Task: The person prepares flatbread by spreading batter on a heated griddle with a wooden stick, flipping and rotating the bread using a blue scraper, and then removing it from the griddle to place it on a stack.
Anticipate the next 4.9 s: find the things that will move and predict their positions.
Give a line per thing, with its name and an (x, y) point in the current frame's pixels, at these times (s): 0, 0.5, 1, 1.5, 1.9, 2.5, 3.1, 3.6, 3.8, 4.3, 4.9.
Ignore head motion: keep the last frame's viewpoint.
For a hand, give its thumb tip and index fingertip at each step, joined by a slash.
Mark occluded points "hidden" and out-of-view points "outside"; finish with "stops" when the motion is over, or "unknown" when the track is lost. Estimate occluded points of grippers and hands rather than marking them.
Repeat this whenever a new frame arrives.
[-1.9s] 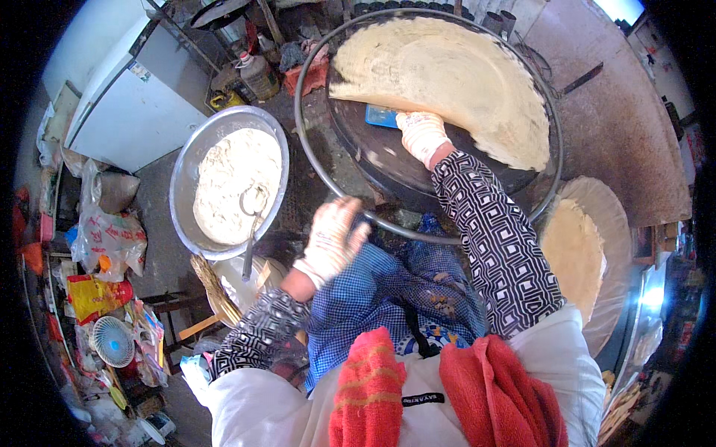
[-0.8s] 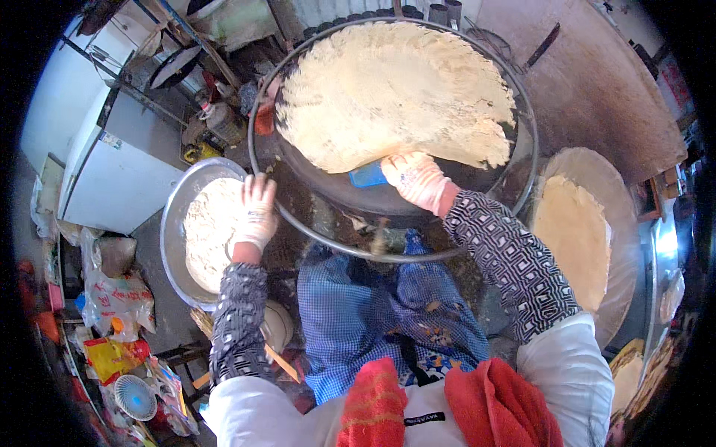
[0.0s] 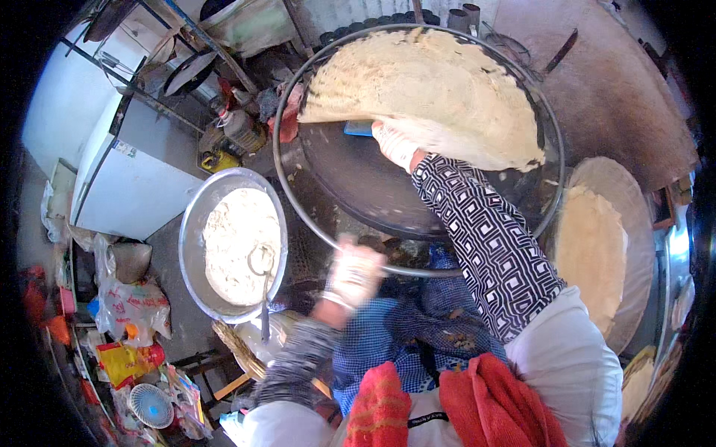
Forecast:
blue scraper: (359, 129) (353, 133) (354, 151) (380, 176) (408, 205) (449, 249) (564, 381) stops
large thin flatbread with ragged edges: (425, 95) (418, 93) (414, 103) (424, 95) (432, 89) (439, 123) (464, 138) (453, 148) (444, 159) (515, 202) (663, 266)
left hand: (382, 272)/(378, 259) (390, 304)/(384, 277) (373, 269)/(361, 241) (448, 286)/(441, 269) (341, 123)/(330, 81) (410, 263)/(412, 201) (424, 180)/(398, 156) (406, 190)/(387, 158) (393, 204)/(379, 170) (451, 250)/(447, 208) (371, 248)/(359, 245)
right hand: (377, 135)/(376, 125) (380, 133)/(379, 130) (383, 143)/(385, 133) (388, 127)/(385, 118) (403, 119)/(405, 115) (466, 261)/(460, 243) (554, 386)/(561, 387) (532, 293)/(530, 285) (537, 209)/(527, 206) (572, 206)/(565, 197) (660, 225)/(659, 224)

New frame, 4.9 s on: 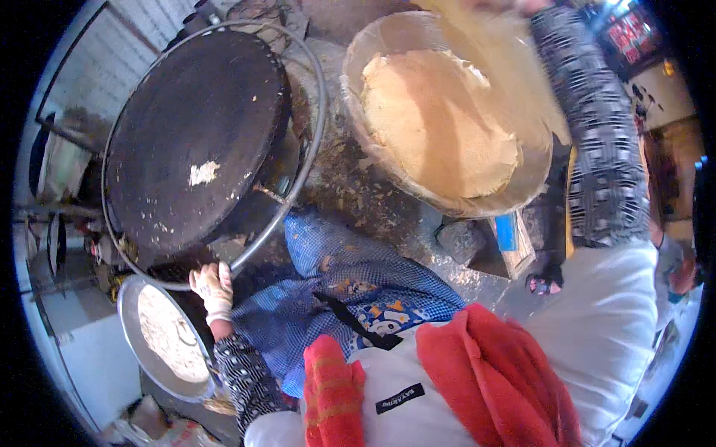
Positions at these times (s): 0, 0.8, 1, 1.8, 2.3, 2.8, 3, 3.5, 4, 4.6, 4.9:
blue scraper: (506, 231) (506, 231) (497, 220) (276, 191) (200, 230) (171, 258) (167, 261) (148, 246) (150, 182) (528, 253) (515, 209)
large thin flatbread with ragged edges: (503, 56) (612, 221) stops
round black rotating griddle with metal ring: (199, 143) (198, 131) (179, 144) (184, 171) (200, 154) (185, 153) stops
left hand: (223, 265)/(218, 269) (213, 279)/(204, 280) (234, 263)/(222, 266) (182, 294)/(181, 289) (148, 254)/(159, 255) (255, 370)/(247, 366) (252, 361)/(236, 359) (261, 314)/(234, 311) (250, 316)/(227, 313) (241, 302)/(216, 293) (230, 357)/(209, 350)
right hand: (481, 28)/(482, 28) (443, 169)/(450, 153) (510, 203)/(523, 191) (300, 165)/(289, 166) (207, 197)/(205, 198) (179, 224)/(177, 223) (175, 227)/(175, 224) (167, 201)/(166, 198) (196, 180)/(203, 175) (528, 255)/(531, 255) (501, 222)/(515, 217)

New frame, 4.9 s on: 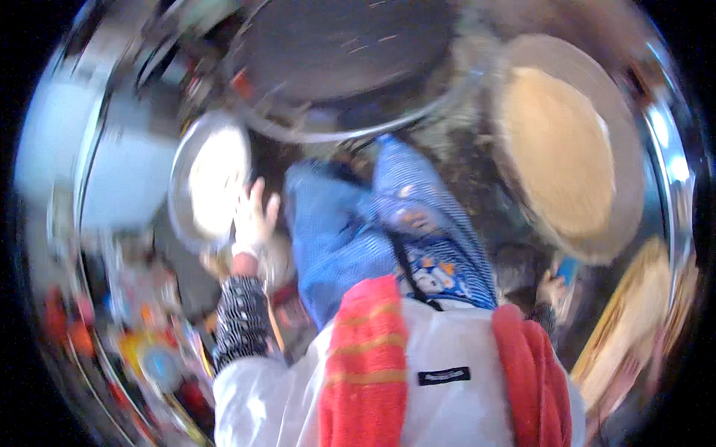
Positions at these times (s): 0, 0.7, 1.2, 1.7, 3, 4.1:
blue scraper: (566, 272) (551, 285) stops
square gray-brown wiping pad: (517, 272) (501, 268) (492, 265) hidden (438, 52) (336, 75)
left hand: (272, 204)/(258, 186) (260, 271)/(258, 252) (372, 226)/(379, 184) (398, 245)/(411, 229) (413, 235)/(422, 201) (435, 126)/(454, 130)
right hand: (549, 274)/(562, 279) (470, 230)/(475, 233) (475, 255)/(480, 252) (468, 185)/(472, 183) (382, 69)/(388, 47) (314, 89)/(319, 59)

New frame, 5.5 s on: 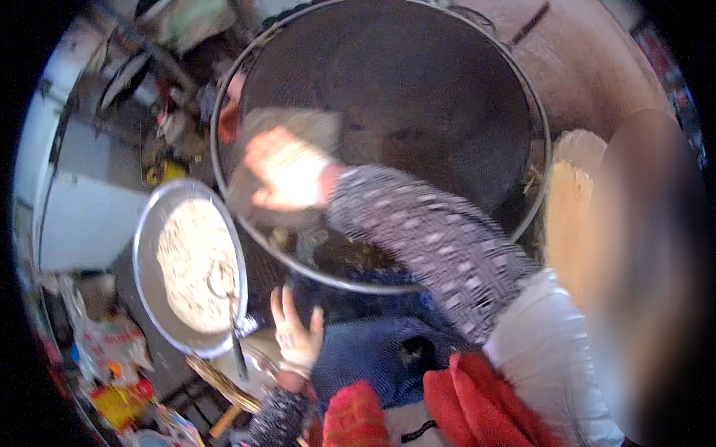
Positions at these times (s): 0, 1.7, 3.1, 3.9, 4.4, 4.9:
square gray-brown wiping pad: (285, 165) (515, 362) hidden hidden hidden hidden
long flat wooden spreading stick: hidden hidden (251, 353) (461, 200) (473, 202) (488, 234)
metal ladle with blue handle: (232, 307) (232, 307) (232, 307) (201, 258) (235, 294) (237, 335)
left hand: (321, 314)/(286, 288) (514, 384)/(504, 363) (283, 415)/(297, 406) (223, 288)/(209, 275) (260, 334)/(248, 317) (248, 370)/(255, 369)
right hand: (273, 196)/(272, 161) (494, 369)/(496, 363) (436, 428)/(421, 373) (466, 330)/(466, 317) (474, 318)/(466, 307) (450, 346)/(446, 341)

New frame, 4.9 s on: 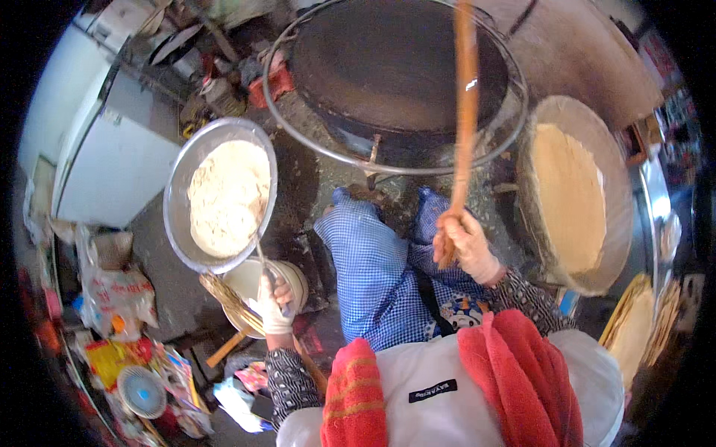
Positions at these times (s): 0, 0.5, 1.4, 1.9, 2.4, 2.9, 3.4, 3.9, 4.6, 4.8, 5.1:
long flat wooden spreading stick: (465, 123) (433, 71) (480, 74) (464, 101) (405, 120) (444, 91) (470, 88) (470, 87) (462, 80) (469, 84) (471, 86)
metal ladle with blue handle: (258, 240) (248, 172) (396, 114) (239, 172) (258, 221) (250, 248) stops
left hand: (262, 275)/(269, 274) (274, 245)/(257, 225) (357, 168)/(373, 142) (279, 224)/(257, 208) (299, 221)/(277, 199) (438, 188)/(431, 162) (434, 189)/(428, 164) (425, 195)/(409, 166) (383, 184)/(363, 162) (371, 177)/(348, 157) (417, 190)/(401, 163)
right hand: (447, 222)/(444, 223) (431, 152)/(435, 155) (477, 137)/(482, 140) (483, 163)/(481, 163) (465, 159)/(473, 159) (487, 147)/(494, 149) (500, 142)/(508, 144) (505, 139)/(512, 141) stops

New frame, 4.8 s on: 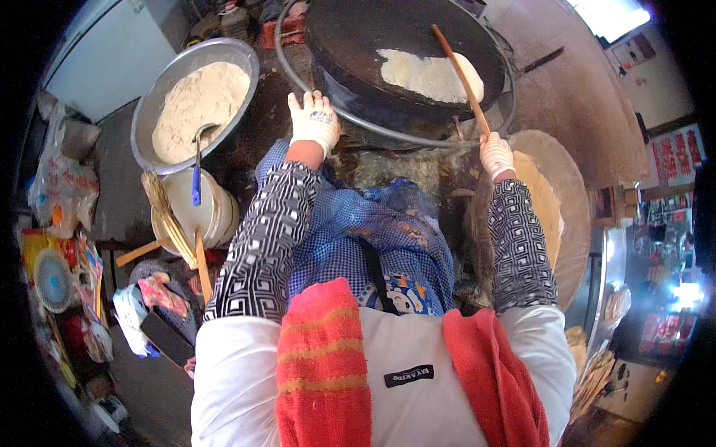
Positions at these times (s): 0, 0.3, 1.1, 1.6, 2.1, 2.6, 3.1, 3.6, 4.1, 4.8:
long flat wooden spreading stick: (462, 80) (463, 83) (462, 83) (436, 78) (464, 78) (460, 77) (460, 75) (452, 73) (461, 75) (455, 73)
left hand: (336, 123)/(322, 98) (375, 150)/(369, 119) (322, 124)/(315, 96) (351, 144)/(344, 114) (333, 125)/(321, 99) (375, 139)/(374, 119) (350, 127)/(347, 114) (365, 139)/(353, 106) (358, 134)/(358, 114) (344, 128)/(331, 99)
right hand: (480, 136)/(487, 141) (479, 138)/(486, 144) (471, 134)/(472, 138) (475, 140)/(480, 142) (479, 138)/(483, 143) (484, 128)/(490, 132) (482, 128)/(489, 133) (474, 136)/(482, 141) (480, 132)/(488, 138) (472, 133)/(479, 137)

